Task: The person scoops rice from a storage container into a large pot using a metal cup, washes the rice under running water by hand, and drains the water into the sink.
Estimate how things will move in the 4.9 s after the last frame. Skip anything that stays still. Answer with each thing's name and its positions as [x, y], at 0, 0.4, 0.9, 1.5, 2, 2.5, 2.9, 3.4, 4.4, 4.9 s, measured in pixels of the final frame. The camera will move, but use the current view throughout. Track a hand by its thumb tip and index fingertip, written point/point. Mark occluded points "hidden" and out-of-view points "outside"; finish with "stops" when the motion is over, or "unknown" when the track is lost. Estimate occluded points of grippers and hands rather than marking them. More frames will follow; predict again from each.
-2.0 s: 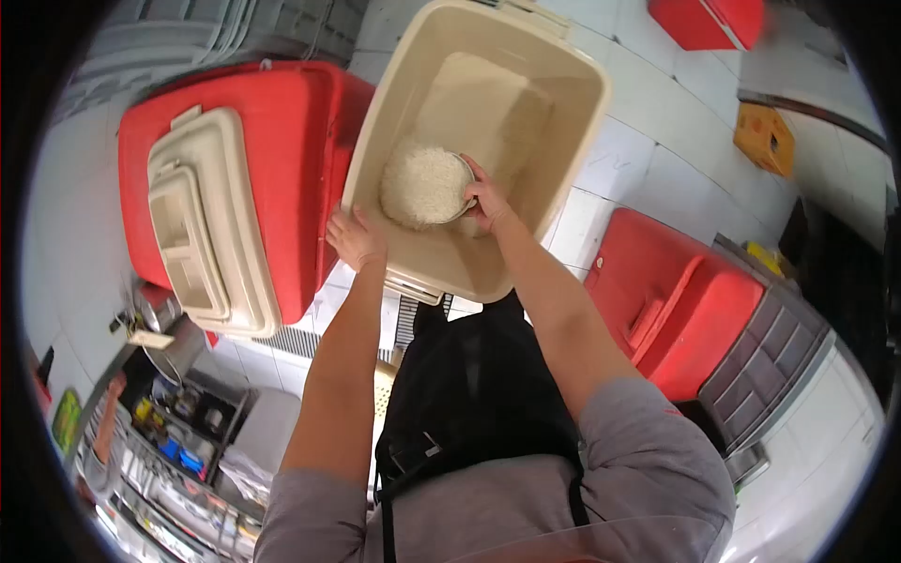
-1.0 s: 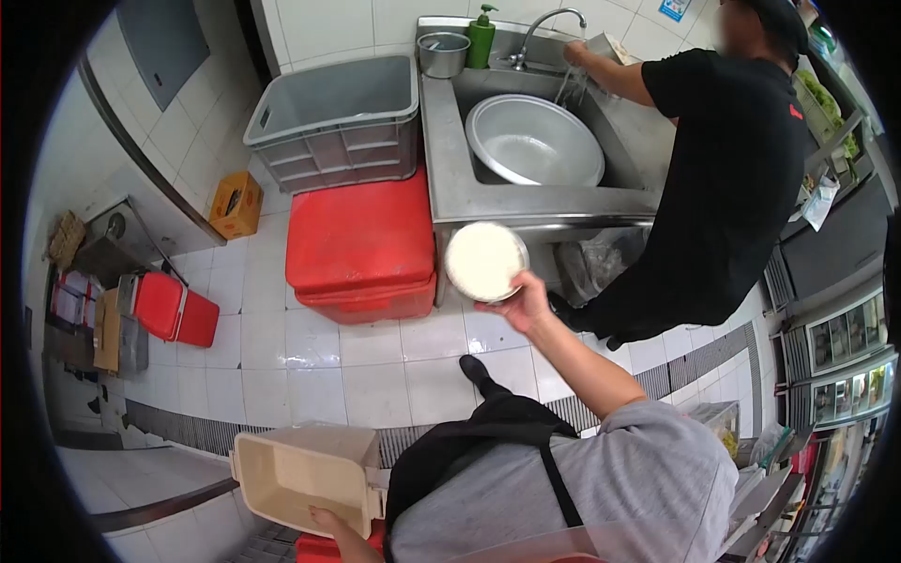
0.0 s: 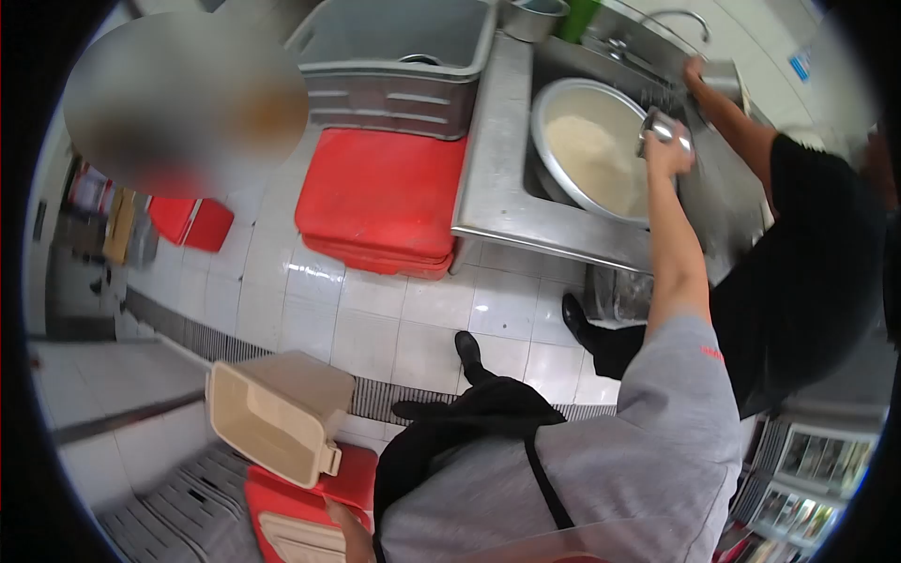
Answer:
small metal cup: [663, 135] [327, 281] [260, 401] [283, 440] [272, 425] [627, 152] [685, 100] [270, 339] [290, 434] [282, 426]
right hand: [652, 136]/[678, 115] [334, 285]/[329, 262] [272, 406]/[258, 406] [278, 432]/[271, 423] [284, 418]/[269, 409] [645, 159]/[654, 142] [677, 109]/[671, 83] [268, 332]/[264, 314] [284, 426]/[277, 420] [293, 416]/[279, 410]

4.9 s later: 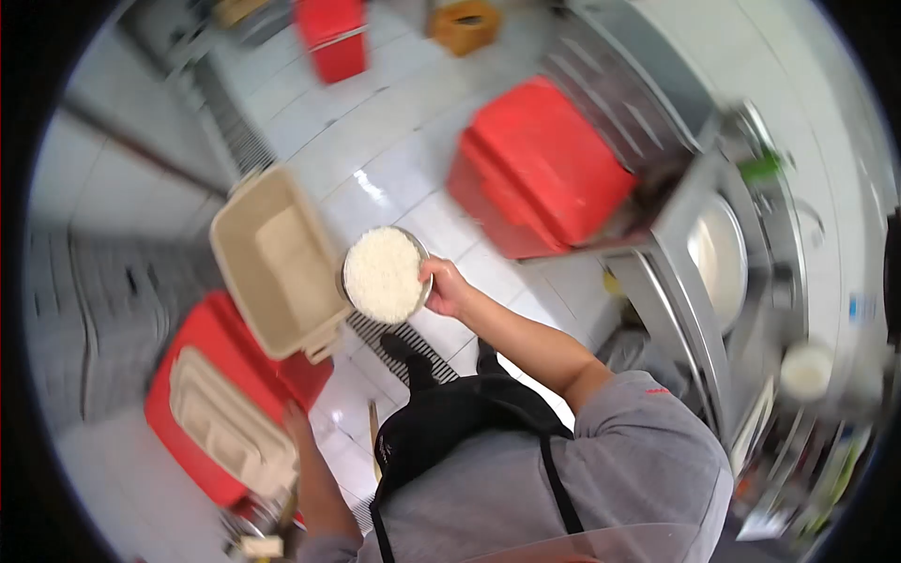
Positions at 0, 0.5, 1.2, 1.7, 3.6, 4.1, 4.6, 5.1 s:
small metal cup: [386, 274] [765, 268] [666, 155] [282, 233] [809, 273] [435, 193] [292, 240] [293, 289]
left hand: [295, 397]/[291, 398] [351, 384]/[351, 390] [324, 387]/[313, 385] [274, 344]/[262, 347] [335, 372]/[325, 378] [293, 353]/[285, 356] [265, 333]/[256, 337] [265, 333]/[257, 337]
right hand: [421, 272]/[393, 255] [770, 282]/[779, 276] [700, 162]/[689, 132] [290, 247]/[277, 232] [795, 275]/[811, 259] [462, 184]/[456, 149] [294, 255]/[282, 241] [298, 275]/[292, 266]

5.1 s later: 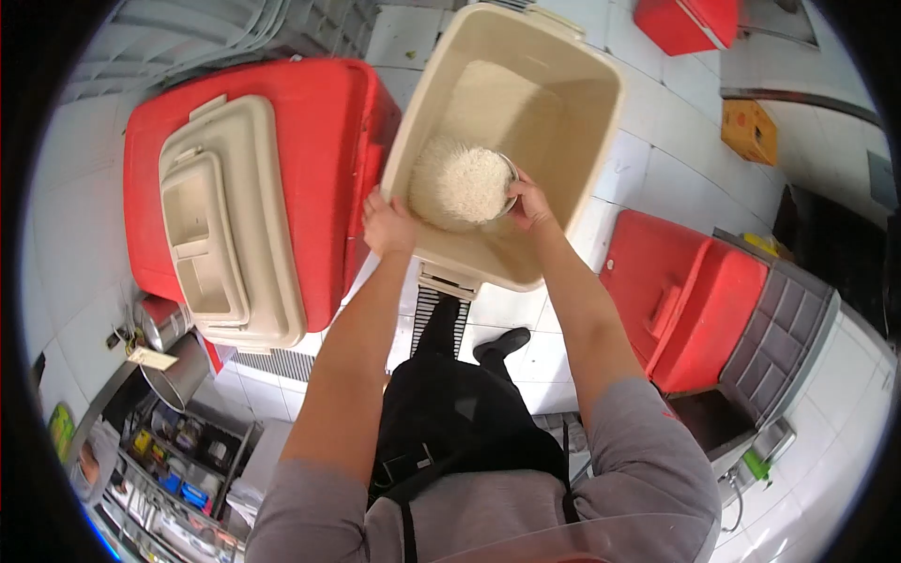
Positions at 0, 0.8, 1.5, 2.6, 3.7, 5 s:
small metal cup: [480, 184] [697, 484] [722, 549] [504, 105] [627, 339] [643, 539]
beige plastic bin lid: [229, 222] [229, 222] [229, 222] [227, 225] [488, 168] [581, 188]
left hand: [395, 194]/[376, 184] [374, 364]/[366, 355] [417, 397]/[406, 387] [192, 235]/[206, 246] [478, 125]/[475, 144] [641, 316]/[625, 315]
right hand: [508, 186]/[502, 159] [694, 526]/[703, 503] [721, 540]/[729, 547] [485, 123]/[487, 98] [650, 390]/[655, 350] outside/[640, 553]

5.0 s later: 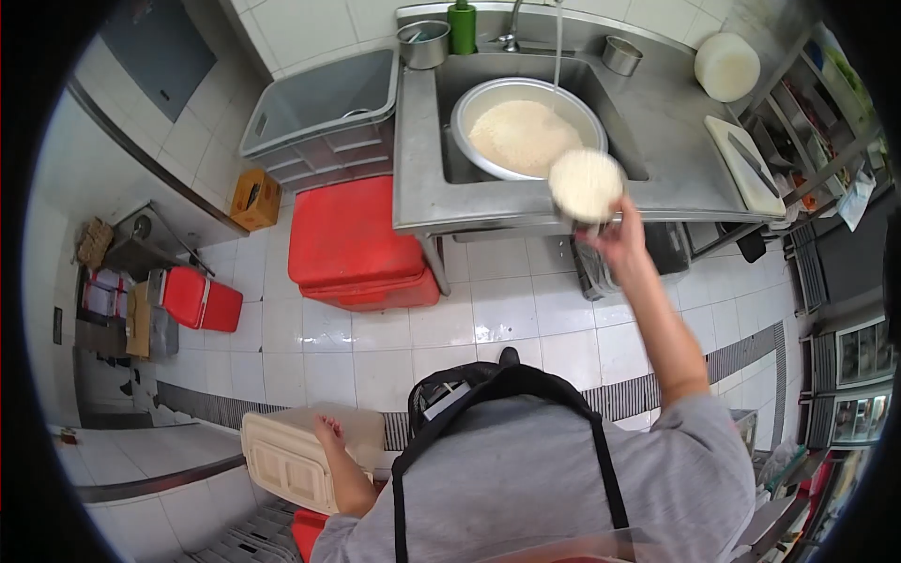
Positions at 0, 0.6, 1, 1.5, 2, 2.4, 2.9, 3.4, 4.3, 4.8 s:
small metal cup: [587, 189] [591, 28] [554, 120] [549, 123] [541, 115] [533, 109] [524, 124] [516, 103] [506, 93] [533, 115]
left hand: [312, 409]/[323, 411] [313, 151]/[312, 152] outside unknown
right hand: [612, 197]/[605, 187] [593, 46]/[584, 20] [567, 91]/[578, 90] unknown

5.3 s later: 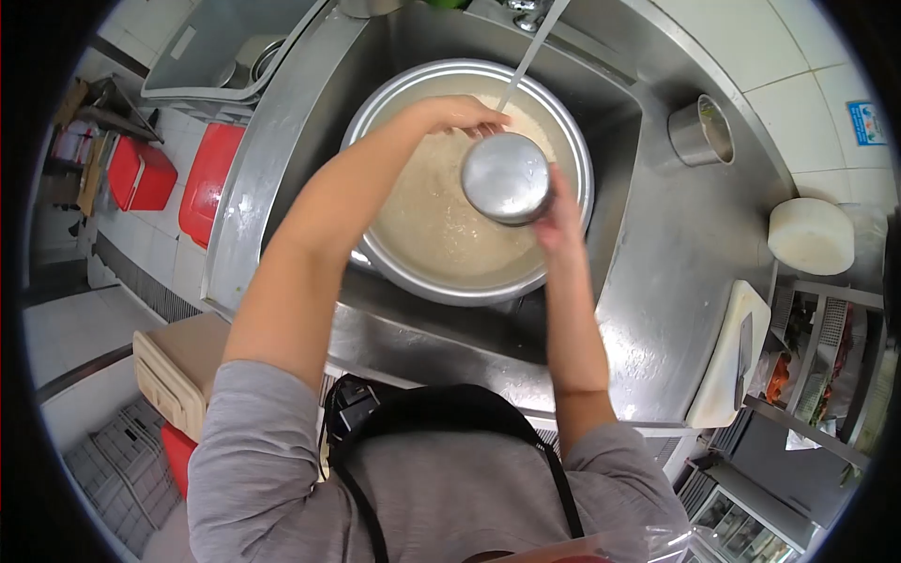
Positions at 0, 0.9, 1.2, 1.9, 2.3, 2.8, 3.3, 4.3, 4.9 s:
small metal cup: [505, 177] [687, 244] stops
left hand: [497, 120]/[491, 126] [359, 157]/[341, 140] [363, 148]/[349, 134] [365, 149]/[347, 133] [366, 149]/[345, 134] [366, 148]/[346, 132] [364, 146]/[346, 133] [355, 162]/[335, 147] [346, 166]/[328, 146]
right hand: [553, 167]/[541, 165] [547, 160]/[542, 165] [507, 151]/[486, 145] [464, 222]/[472, 205] [502, 119]/[498, 128] unknown

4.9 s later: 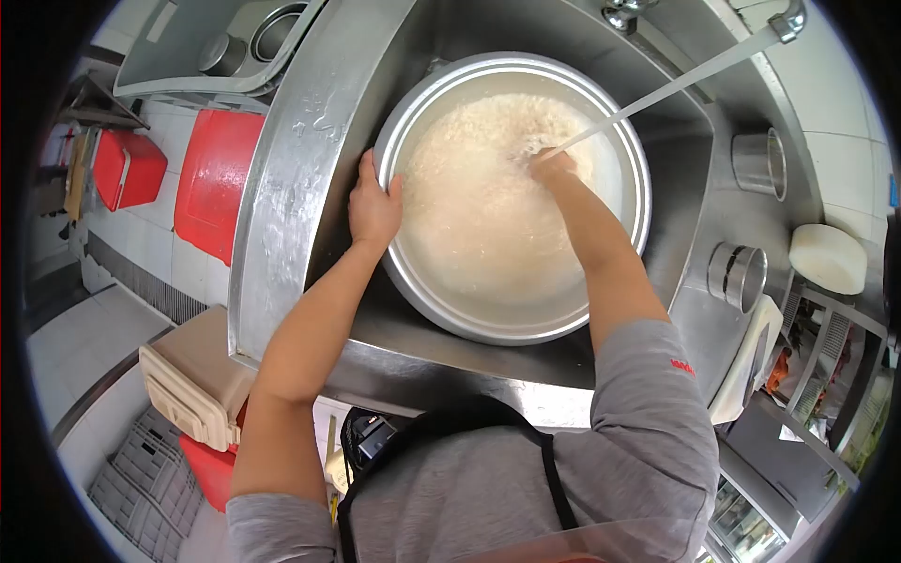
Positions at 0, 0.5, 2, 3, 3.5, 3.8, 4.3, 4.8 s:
left hand: [397, 175]/[370, 147] [399, 170]/[372, 144] [409, 148]/[391, 145] [413, 152]/[388, 142] stops
right hand: [517, 161]/[526, 148] [478, 270]/[482, 261] [447, 251]/[454, 224] [554, 196]/[554, 186] [432, 214]/[440, 205] [497, 171]/[507, 158] [527, 135]/[539, 127] [447, 184]/[452, 168]

